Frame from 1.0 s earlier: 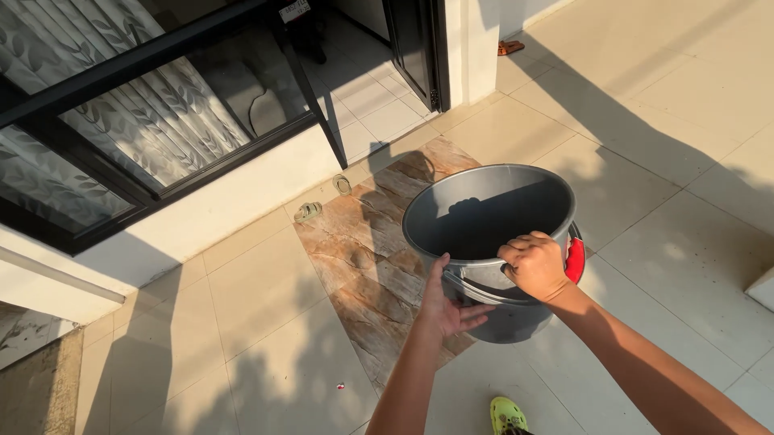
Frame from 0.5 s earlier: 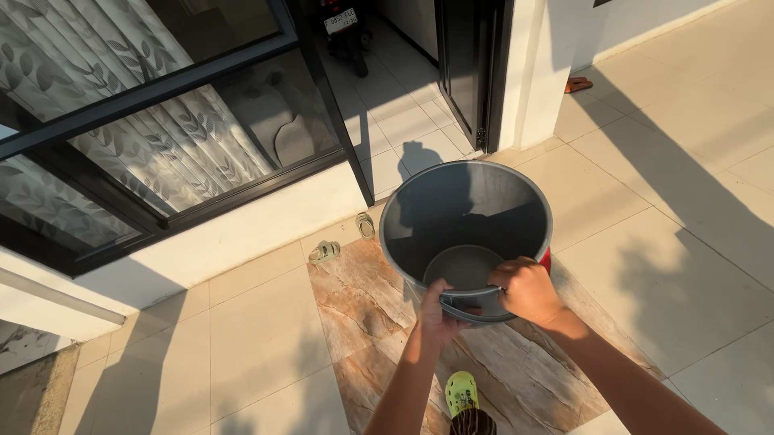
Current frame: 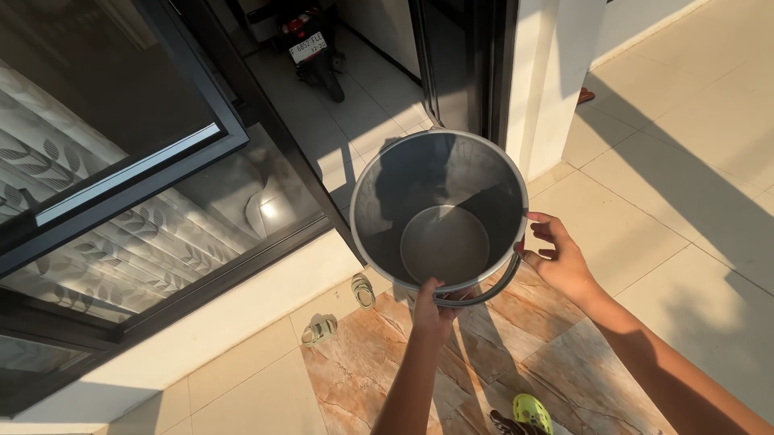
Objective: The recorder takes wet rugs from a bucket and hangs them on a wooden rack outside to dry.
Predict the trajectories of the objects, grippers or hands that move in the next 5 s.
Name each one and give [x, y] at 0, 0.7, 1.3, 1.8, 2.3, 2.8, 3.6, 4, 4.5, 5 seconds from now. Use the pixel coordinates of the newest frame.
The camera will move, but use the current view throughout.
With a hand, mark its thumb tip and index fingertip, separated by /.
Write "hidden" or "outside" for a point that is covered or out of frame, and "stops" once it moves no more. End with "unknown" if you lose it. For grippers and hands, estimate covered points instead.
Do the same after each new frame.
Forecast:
gray plastic bucket: [440, 219] [374, 89] [361, 41] [317, 55] [267, 40] [225, 30] outside outside outside outside
left hand: [437, 280]/[448, 276] [374, 123]/[385, 121] [364, 73]/[371, 83] [321, 75]/[330, 79] [272, 57]/[278, 61] [229, 44]/[234, 47] [193, 13]/[199, 19] outside/[189, 3] outside/[176, 2] outside
right hand: [522, 253]/[528, 214] [411, 96]/[422, 90] [388, 43]/[397, 41] [340, 48]/[343, 53] [288, 36]/[296, 37] [243, 28]/[251, 29] [208, 1]/[214, 1] outside outside outside

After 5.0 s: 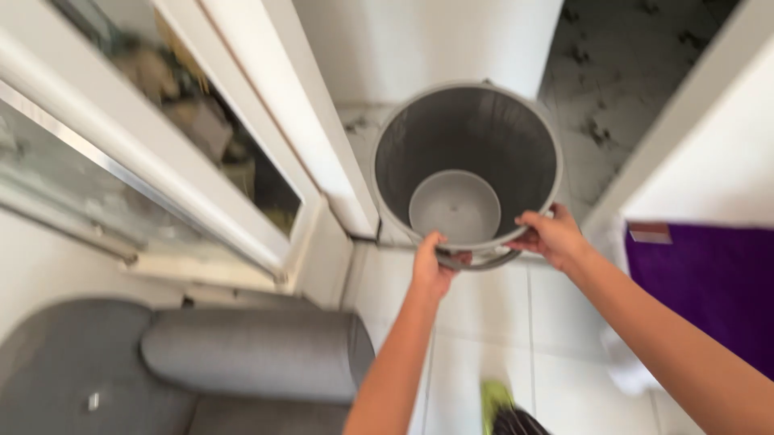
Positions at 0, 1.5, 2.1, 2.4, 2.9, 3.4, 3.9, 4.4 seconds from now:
gray plastic bucket: [464, 172] outside [234, 18] [201, 21] [140, 45] [85, 60] [58, 95] [35, 144]
left hand: [440, 230]/[450, 232] [340, 25]/[348, 32] [249, 36]/[256, 46] [217, 36]/[223, 45] [163, 55]/[167, 60] [109, 71]/[115, 77] [90, 97]/[95, 104] [73, 139]/[81, 144]
right hand: [520, 216]/[538, 204] outside/[361, 5] [266, 13]/[270, 17] [231, 15]/[233, 21] [171, 36]/[174, 39] [118, 51]/[123, 54] [83, 77]/[84, 82] [49, 119]/[52, 126]

